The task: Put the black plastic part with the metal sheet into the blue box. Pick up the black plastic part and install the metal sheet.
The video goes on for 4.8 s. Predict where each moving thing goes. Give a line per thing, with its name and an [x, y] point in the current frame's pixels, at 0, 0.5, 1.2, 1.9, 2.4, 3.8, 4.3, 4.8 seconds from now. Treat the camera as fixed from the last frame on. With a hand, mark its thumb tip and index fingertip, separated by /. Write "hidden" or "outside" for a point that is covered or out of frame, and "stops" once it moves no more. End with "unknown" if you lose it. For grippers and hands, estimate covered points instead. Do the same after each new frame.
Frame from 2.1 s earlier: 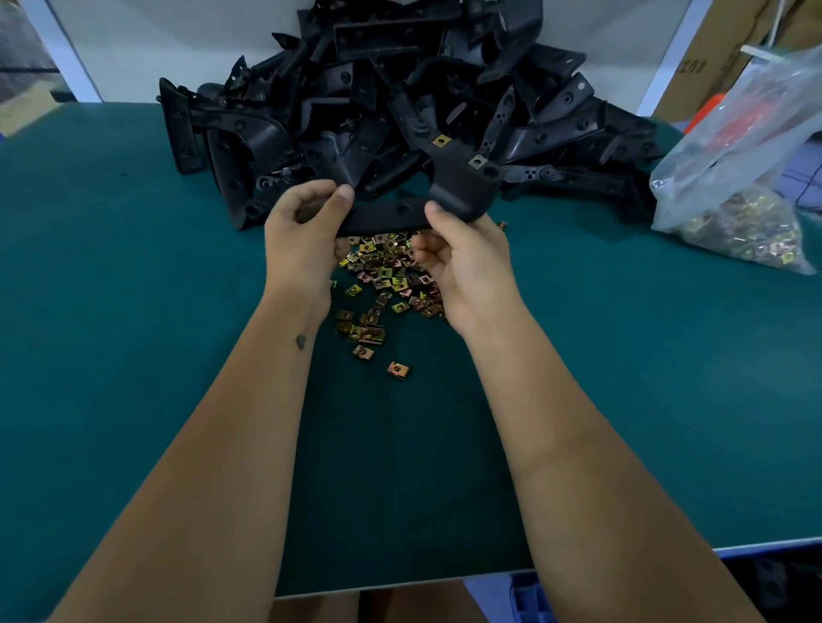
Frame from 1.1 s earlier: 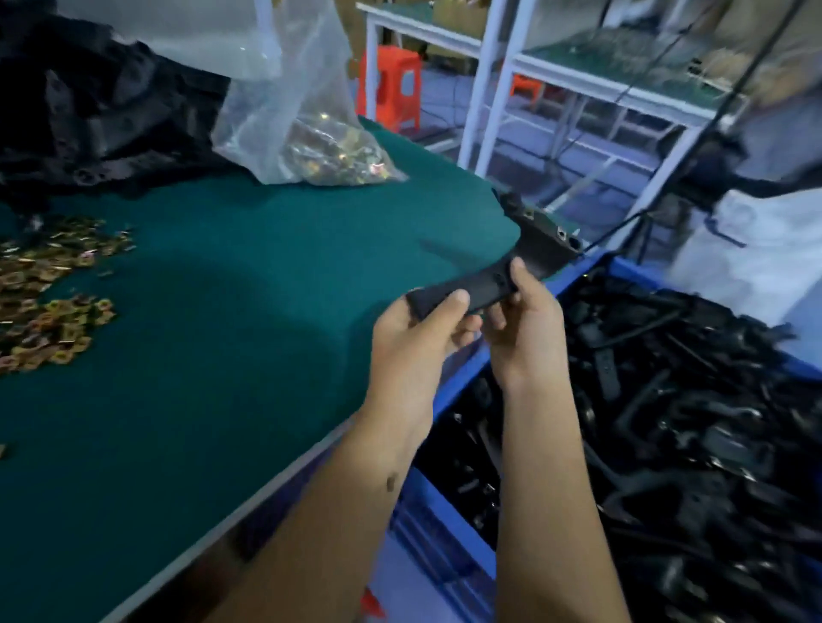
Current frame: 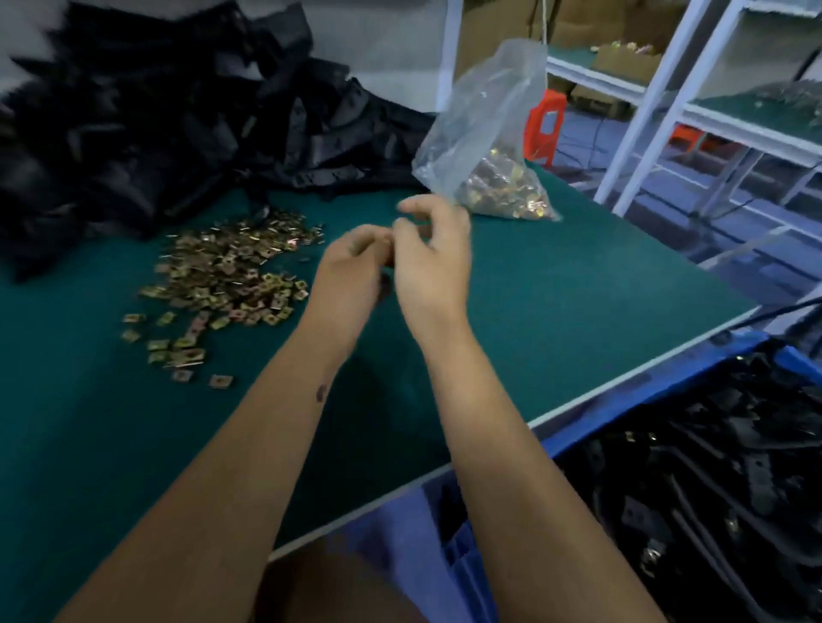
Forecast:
black plastic bracket: hidden [243, 188] [243, 188] [236, 197] [164, 155] [187, 225] [83, 216] [89, 221]
left hand: [386, 248]/[409, 251] [78, 279]/[102, 255] [146, 261]/[171, 247] [152, 259]/[177, 244] [153, 248]/[173, 233] [93, 222]/[87, 217] [119, 228]/[126, 222] [116, 241]/[123, 247]
right hand: [403, 226]/[397, 211] [243, 238]/[246, 205] [275, 211]/[260, 192] [247, 165]/[239, 151] [234, 242]/[245, 204] [242, 203]/[232, 206] [185, 234]/[173, 236] [189, 279]/[203, 273]

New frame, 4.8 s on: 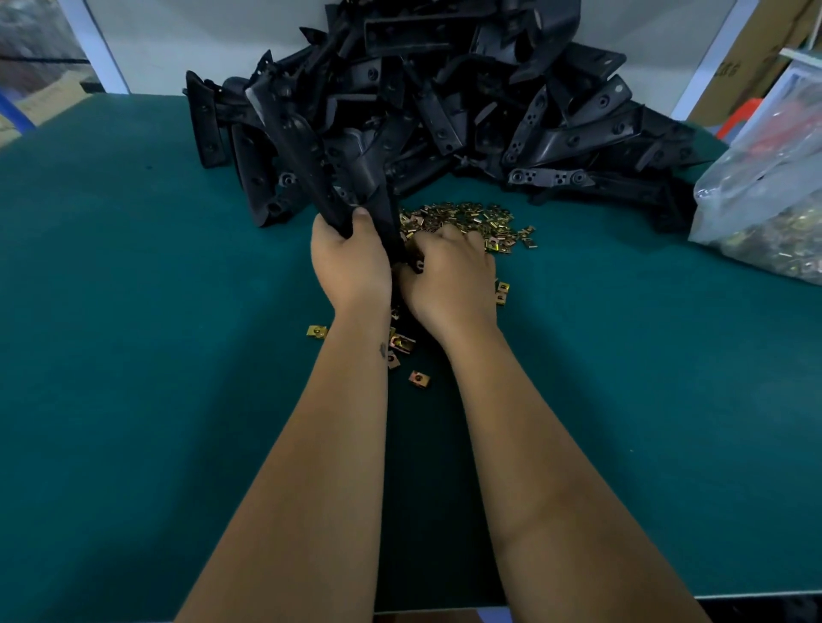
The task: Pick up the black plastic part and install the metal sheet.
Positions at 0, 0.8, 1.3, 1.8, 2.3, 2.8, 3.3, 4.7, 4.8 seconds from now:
black plastic bracket: [340, 186] [356, 193] [355, 196] [363, 199] [358, 199] [356, 198] [364, 196] [227, 210] [228, 211]
copper-colored metal clip: hidden [440, 211] [441, 206] [441, 212] [428, 217] [426, 218] [432, 219] [295, 191] [294, 191]
left hand: [354, 209]/[360, 217] [381, 209]/[377, 181] [396, 203]/[378, 181] [412, 211]/[390, 188] [404, 212]/[378, 178] [405, 209]/[376, 173] [414, 213]/[392, 175] [288, 190]/[259, 192] [288, 191]/[260, 194]
right hand: [402, 260]/[412, 256] [440, 227]/[441, 198] [437, 230]/[447, 199] [434, 221]/[444, 201] [429, 225]/[434, 220] [425, 224]/[431, 219] [432, 223]/[450, 213] [311, 326]/[310, 272] [307, 327]/[299, 286]

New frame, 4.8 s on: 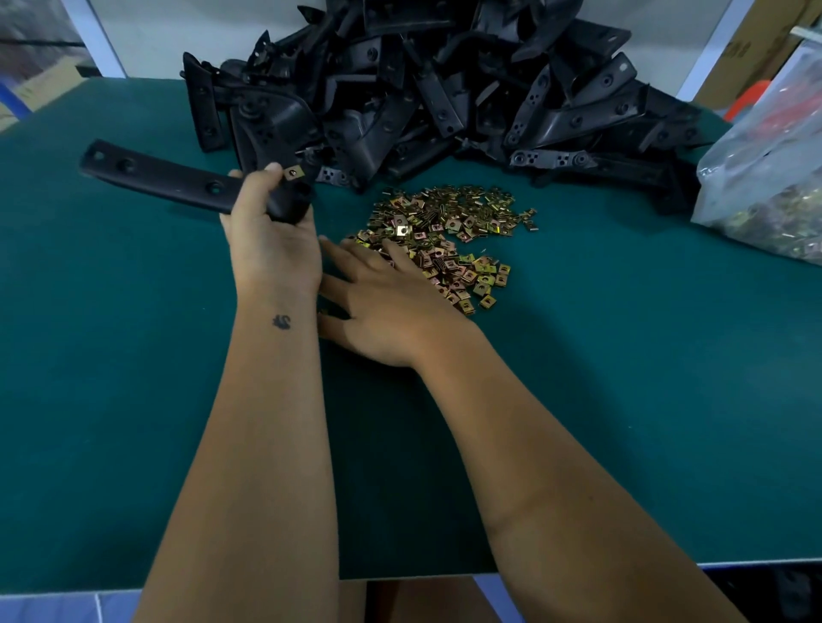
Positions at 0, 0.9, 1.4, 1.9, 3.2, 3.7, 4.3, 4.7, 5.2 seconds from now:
black plastic bracket: [229, 193] [306, 186] [360, 187] [365, 185] [378, 188] [381, 186] [385, 187] [389, 187] [382, 184]
copper-colored metal clip: [294, 172] [367, 194] [418, 207] [419, 211] [425, 225] [430, 228] [432, 232] [436, 234] [436, 222]
gold metal clip: hidden [388, 261] [434, 194] [444, 189] [439, 183] [444, 185] [447, 189] [450, 189] [444, 177]
left hand: [288, 172]/[261, 175] [358, 190]/[340, 181] [410, 199]/[401, 180] [412, 187]/[406, 177] [423, 195]/[421, 185] [425, 200]/[418, 187] [431, 201]/[421, 186] [435, 204]/[424, 190] [417, 191]/[420, 184]
right hand: [309, 308]/[300, 269] [382, 255]/[387, 245] [433, 204]/[432, 195] [445, 195]/[445, 181] [440, 190]/[444, 190] [463, 181]/[440, 184] [435, 193]/[436, 195] [435, 194]/[442, 200] [433, 186]/[429, 189]

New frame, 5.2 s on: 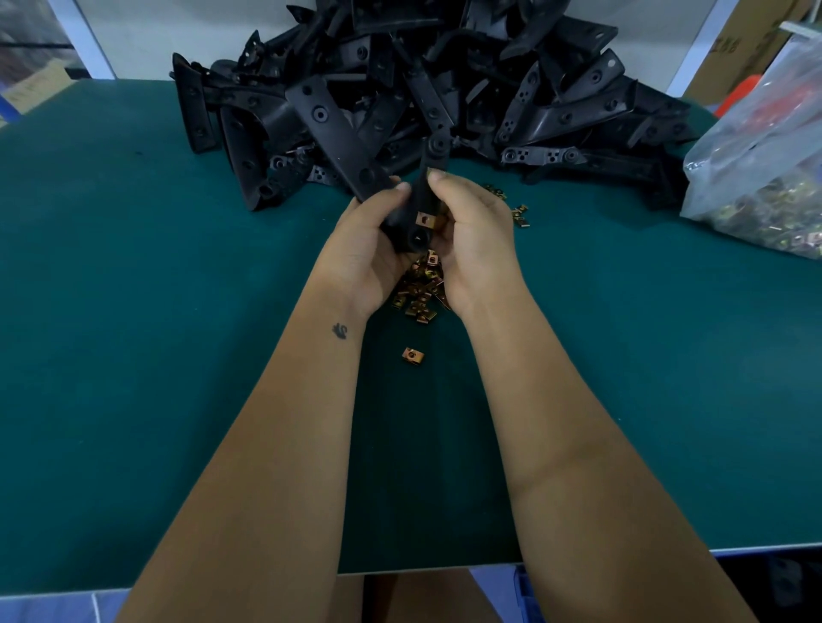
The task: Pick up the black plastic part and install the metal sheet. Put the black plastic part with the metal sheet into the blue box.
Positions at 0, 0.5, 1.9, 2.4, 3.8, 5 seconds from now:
black plastic bracket: [372, 182] [338, 168] outside outside hidden hidden
black plastic bracket: hidden hidden hidden hidden [359, 129] [384, 143]
copper-colored metal clip: [426, 220] [390, 179] outside hidden hidden hidden
gold metal clip: [433, 175] [374, 135] outside hidden hidden hidden
left hand: [407, 189]/[410, 182] [349, 181]/[391, 173] outside outside [367, 183]/[375, 158] [339, 192]/[356, 179]
right hand: [423, 183]/[419, 186] [371, 212]/[372, 203] outside outside [476, 231]/[477, 225] [420, 225]/[431, 203]

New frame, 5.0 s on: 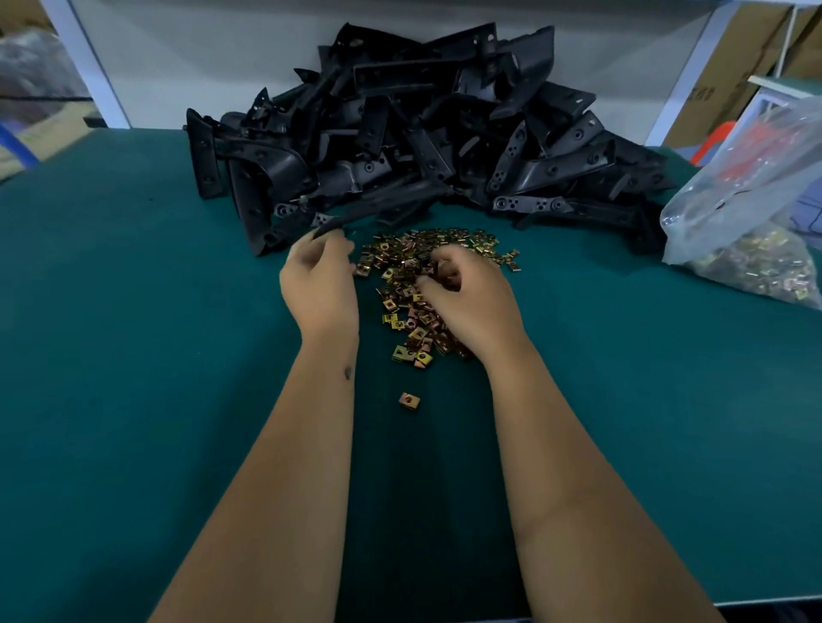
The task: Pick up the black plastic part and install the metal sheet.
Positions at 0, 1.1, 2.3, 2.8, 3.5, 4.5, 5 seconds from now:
black plastic bracket: [383, 199] [412, 226] [361, 235] [360, 238] [349, 241] [352, 245] [399, 224]
copper-colored metal clip: hidden hidden hidden hidden [421, 290] [420, 254] [436, 251]
left hand: [340, 242]/[356, 231] [320, 208]/[350, 207] [382, 248]/[379, 246] [380, 249]/[378, 244] [378, 254]/[371, 252] [388, 250]/[309, 217] [404, 270]/[434, 252]
right hand: [416, 272]/[427, 251] [510, 216]/[514, 258] [413, 289]/[415, 274] [418, 276]/[415, 277] [422, 272]/[418, 277] [433, 258]/[425, 243] [443, 252]/[435, 236]

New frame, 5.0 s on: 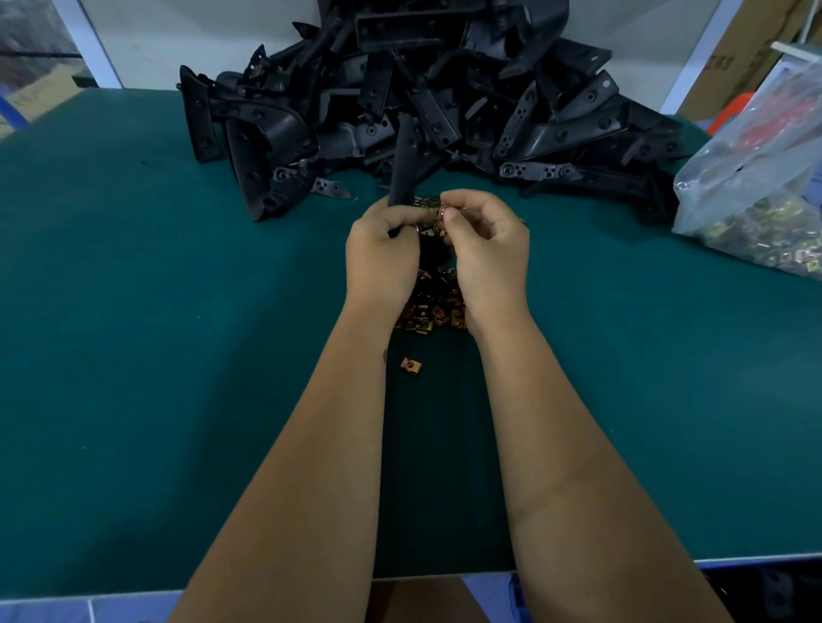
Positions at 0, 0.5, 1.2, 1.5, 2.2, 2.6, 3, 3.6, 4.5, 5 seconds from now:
black plastic bracket: [402, 186] [401, 178] [384, 201] [380, 199] [395, 201] [373, 202] [373, 203] [367, 200] [372, 202] [379, 207]
copper-colored metal clip: [441, 214] [456, 211] [453, 204] [449, 207] [463, 206] [441, 204] [436, 206] stops
left hand: [407, 236]/[438, 216] [413, 207]/[425, 207] [407, 201]/[355, 178] [405, 205]/[359, 177] [418, 212]/[369, 173] [416, 210]/[393, 199] [418, 199]/[395, 189] [417, 201]/[387, 184] [417, 207]/[395, 189] [419, 203]/[400, 195]
right hand: [448, 217]/[440, 198] [461, 212]/[455, 193] [455, 211]/[457, 200] [454, 213]/[458, 204] [461, 205]/[471, 210] [441, 209]/[452, 205] [434, 212]/[463, 200] [428, 210]/[462, 203] [423, 215]/[460, 203] [430, 209]/[460, 209]

